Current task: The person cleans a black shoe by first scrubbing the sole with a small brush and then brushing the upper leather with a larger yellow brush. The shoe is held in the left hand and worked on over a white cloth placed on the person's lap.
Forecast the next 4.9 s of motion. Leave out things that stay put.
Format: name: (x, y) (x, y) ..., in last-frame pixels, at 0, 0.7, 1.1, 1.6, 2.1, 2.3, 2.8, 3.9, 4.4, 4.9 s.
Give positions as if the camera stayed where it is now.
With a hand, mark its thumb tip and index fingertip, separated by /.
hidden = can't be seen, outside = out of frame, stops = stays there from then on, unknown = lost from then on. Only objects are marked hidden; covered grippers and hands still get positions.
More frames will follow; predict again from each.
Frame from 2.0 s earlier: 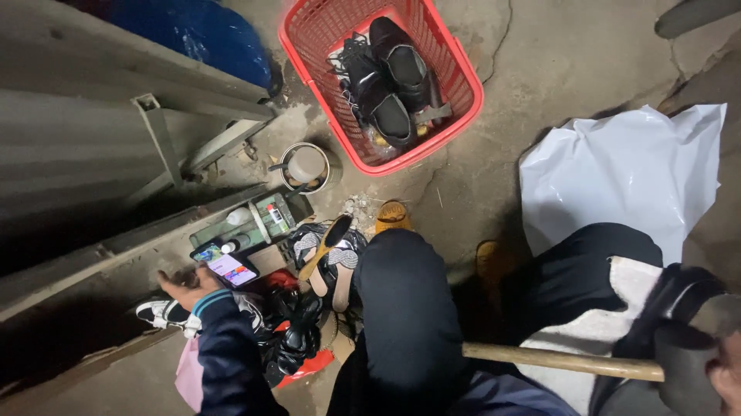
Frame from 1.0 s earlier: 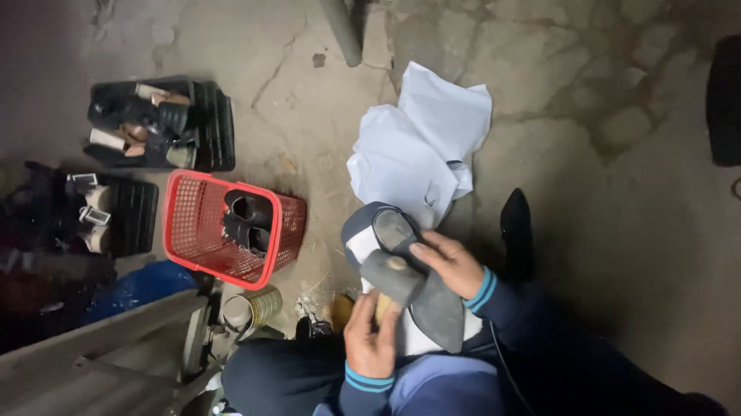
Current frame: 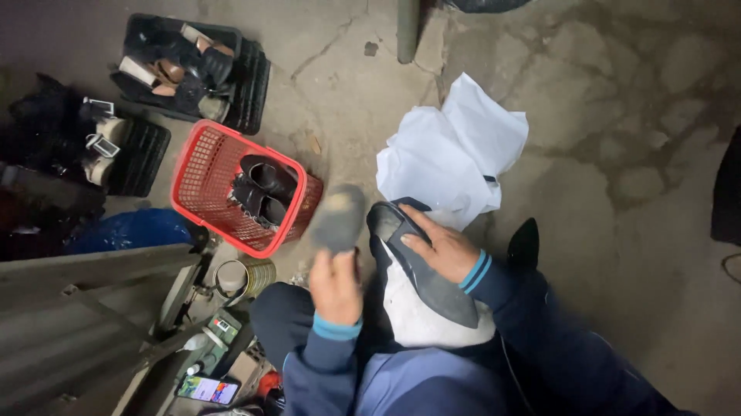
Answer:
black pointed heeled shoe: (421, 266) (424, 268) (419, 244) (411, 228) (423, 203) (423, 192) (443, 203) (454, 210) (454, 216) (443, 231)
rubber mallet with wooden handle: (338, 237) (376, 235) (363, 239) (365, 238) (388, 254) (386, 248) (390, 262) (382, 247) (394, 251) (383, 254)
left hand: (350, 242)/(357, 255) (362, 247)/(363, 257) (356, 249)/(359, 265) (361, 257)/(367, 261) (370, 265)/(378, 267) (375, 267)/(378, 275) (376, 278)/(381, 270) (363, 259)/(368, 261) (381, 258)/(381, 247) (378, 262)/(377, 258)
right hand: (402, 236)/(398, 204) (410, 236)/(409, 210) (410, 204)/(405, 183) (405, 195)/(410, 184) (428, 168)/(436, 171) (435, 163)/(451, 166) (441, 184)/(428, 181) (465, 211)/(466, 237) (515, 199)/(514, 192) (486, 246)/(478, 229)

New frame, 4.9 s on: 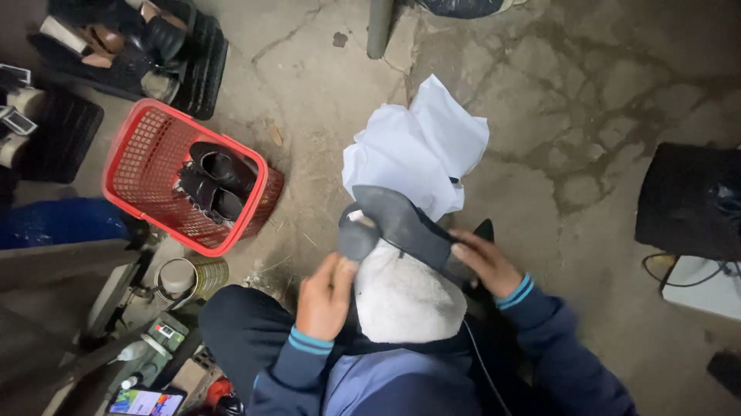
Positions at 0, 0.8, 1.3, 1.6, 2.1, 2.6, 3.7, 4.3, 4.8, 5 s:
black pointed heeled shoe: (415, 232) (374, 217) (374, 217) (376, 219) (377, 211) (374, 208) (395, 249) (379, 227) (384, 251) (397, 263)
rubber mallet with wooden handle: (351, 254) (354, 278) (358, 288) (366, 283) (341, 261) (352, 266) (328, 246) (306, 257) (306, 270) (299, 277)
left hand: (351, 265)/(349, 260) (347, 291)/(346, 309) (357, 297)/(365, 280) (361, 292)/(361, 274) (346, 272)/(342, 291) (355, 284)/(343, 284) (332, 252)/(341, 263) (308, 269)/(318, 261) (306, 284)/(320, 269) (300, 290)/(316, 298)
right hand: (457, 249)/(448, 231) (407, 250)/(410, 225) (412, 244)/(412, 225) (414, 244)/(413, 225) (404, 248)/(403, 235) (408, 240)/(404, 221) (426, 267)/(425, 247) (402, 280)/(411, 248) (411, 293)/(409, 269) (422, 288)/(414, 262)

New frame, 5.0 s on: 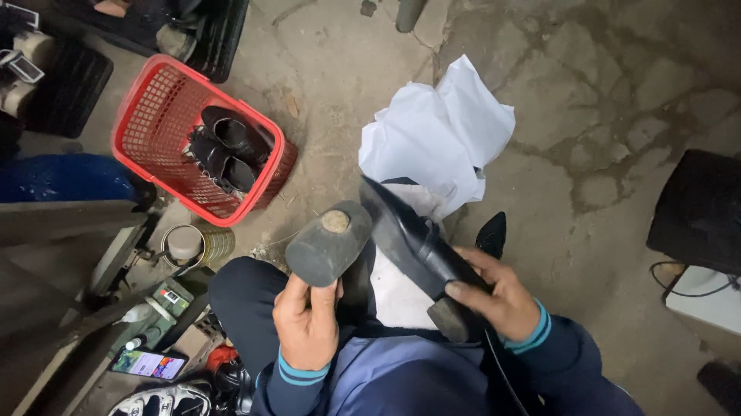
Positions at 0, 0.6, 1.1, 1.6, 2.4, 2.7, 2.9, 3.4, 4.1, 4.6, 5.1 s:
black pointed heeled shoe: (421, 254) (407, 223) (402, 219) (397, 205) (396, 203) (400, 204) (400, 202) (400, 199) (404, 202) (433, 238) (430, 233)
rubber mallet with wooden handle: (324, 261) (395, 269) (396, 270) (380, 272) (416, 316) (415, 300) (404, 296) (377, 259) (375, 254) (377, 265) (385, 255)
left hand: (325, 274)/(339, 284) (393, 285)/(389, 292) (390, 281)/(385, 269) (379, 279)/(380, 268) (404, 320)/(408, 292) (407, 313)/(412, 291) (401, 304)/(397, 309) (375, 271)/(376, 277) (374, 265)/(372, 256) (372, 276)/(375, 266) (382, 265)/(380, 246)
right hand: (447, 283)/(439, 255) (440, 229)/(428, 227) (422, 223)/(427, 219) (413, 202)/(441, 219) (414, 202)/(441, 220) (419, 203)/(442, 220) (420, 201)/(440, 219) (420, 198)/(427, 218) (422, 199)/(428, 217) (438, 227)/(434, 229) (433, 230)/(446, 188)

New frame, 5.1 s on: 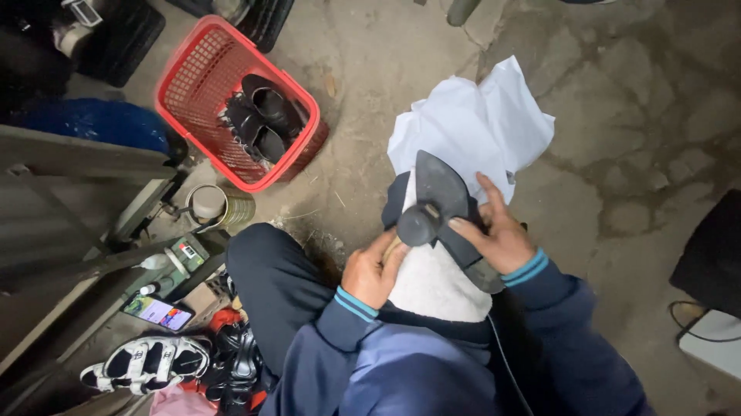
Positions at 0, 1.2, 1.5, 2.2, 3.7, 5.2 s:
black pointed heeled shoe: (455, 223) (477, 246) (471, 245) (488, 213) (451, 194) (440, 231)
left hand: (404, 246)/(404, 227) (410, 244)/(407, 225) (404, 245)/(405, 224) (407, 245)/(408, 229) (392, 253)/(395, 234) (394, 250)/(392, 238)
right hand: (459, 220)/(478, 181) (477, 247)/(467, 206) (529, 288)/(531, 240) (500, 208)/(493, 194) (442, 166)/(455, 152) (433, 195)/(438, 161)

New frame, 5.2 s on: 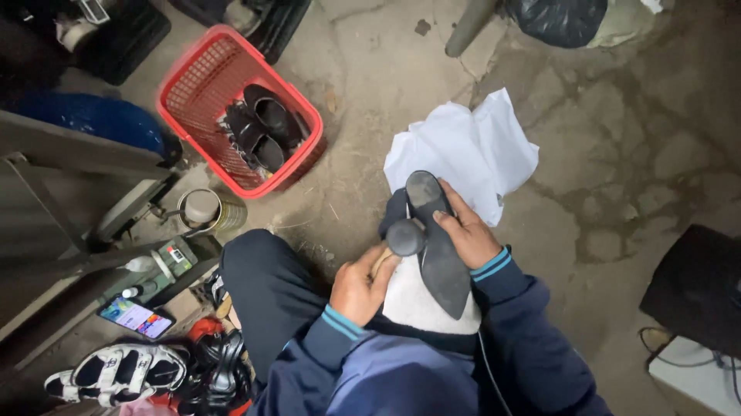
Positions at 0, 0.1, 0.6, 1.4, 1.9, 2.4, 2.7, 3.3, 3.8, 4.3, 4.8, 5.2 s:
black pointed heeled shoe: (439, 245) (439, 242) (438, 247) (440, 245) (440, 244) (456, 280) (452, 278) (447, 263) (444, 266) (438, 244) stops
rubber mallet with wooden handle: (396, 248) (390, 244) (394, 243) (404, 241) (390, 213) (394, 240) (385, 231) (406, 221) (408, 223) (387, 204) (404, 223) (408, 227)
left hand: (396, 261)/(395, 249) (388, 261)/(390, 256) (391, 250)/(388, 233) (399, 250)/(397, 231) (388, 224)/(387, 221) (386, 251)/(388, 257) (378, 240)/(380, 242) (403, 230)/(397, 208) (406, 229)/(400, 208) (389, 215)/(383, 202) (404, 235)/(406, 227) (404, 237)/(410, 233)
right hand: (435, 210)/(439, 178) (437, 211)/(439, 180) (437, 210)/(438, 179) (438, 210)/(439, 178) (434, 207)/(441, 177) (443, 247)/(443, 213) (443, 247)/(440, 214) (433, 229)/(435, 200) (423, 220)/(432, 193) (442, 195)/(425, 181) (438, 199)/(423, 186) (445, 196)/(427, 188)

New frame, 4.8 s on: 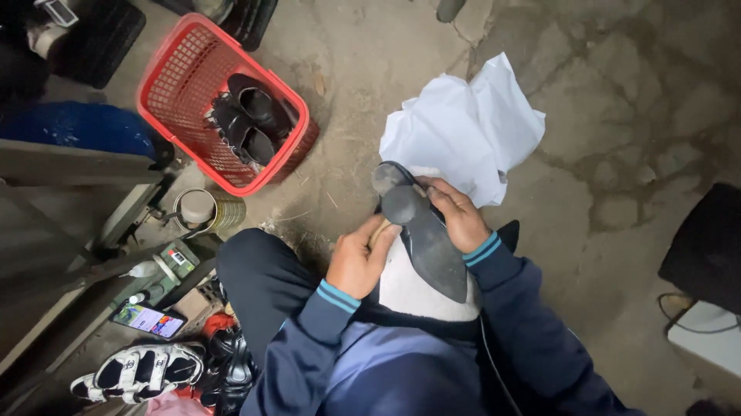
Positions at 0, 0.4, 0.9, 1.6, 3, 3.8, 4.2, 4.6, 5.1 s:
black pointed heeled shoe: (428, 237) (432, 239) (428, 235) (443, 193) (423, 216) (424, 210) (448, 206) (433, 219) (438, 212)
rubber mallet with wooden handle: (393, 217) (395, 223) (393, 231) (385, 249) hidden hidden hidden hidden hidden
yellow shoe brush: hidden hidden hidden (177, 324) (244, 265) (193, 263) (241, 265) (447, 235) (448, 270)
left hand: (393, 231)/(396, 221) (392, 234)/(398, 229) (395, 238)/(394, 228) (376, 263)/(378, 249) (250, 295)/(242, 283) (219, 281)/(218, 277) (256, 289)/(222, 259) (414, 257)/(400, 217) (416, 275)/(403, 234)
right hand: (428, 188)/(413, 174) (436, 184)/(418, 175) (434, 185)/(420, 180) (468, 164)/(467, 153) (412, 223)/(437, 184) (414, 209)/(425, 180) (465, 178)/(464, 168) (455, 185)/(445, 177) (447, 188)/(435, 181)

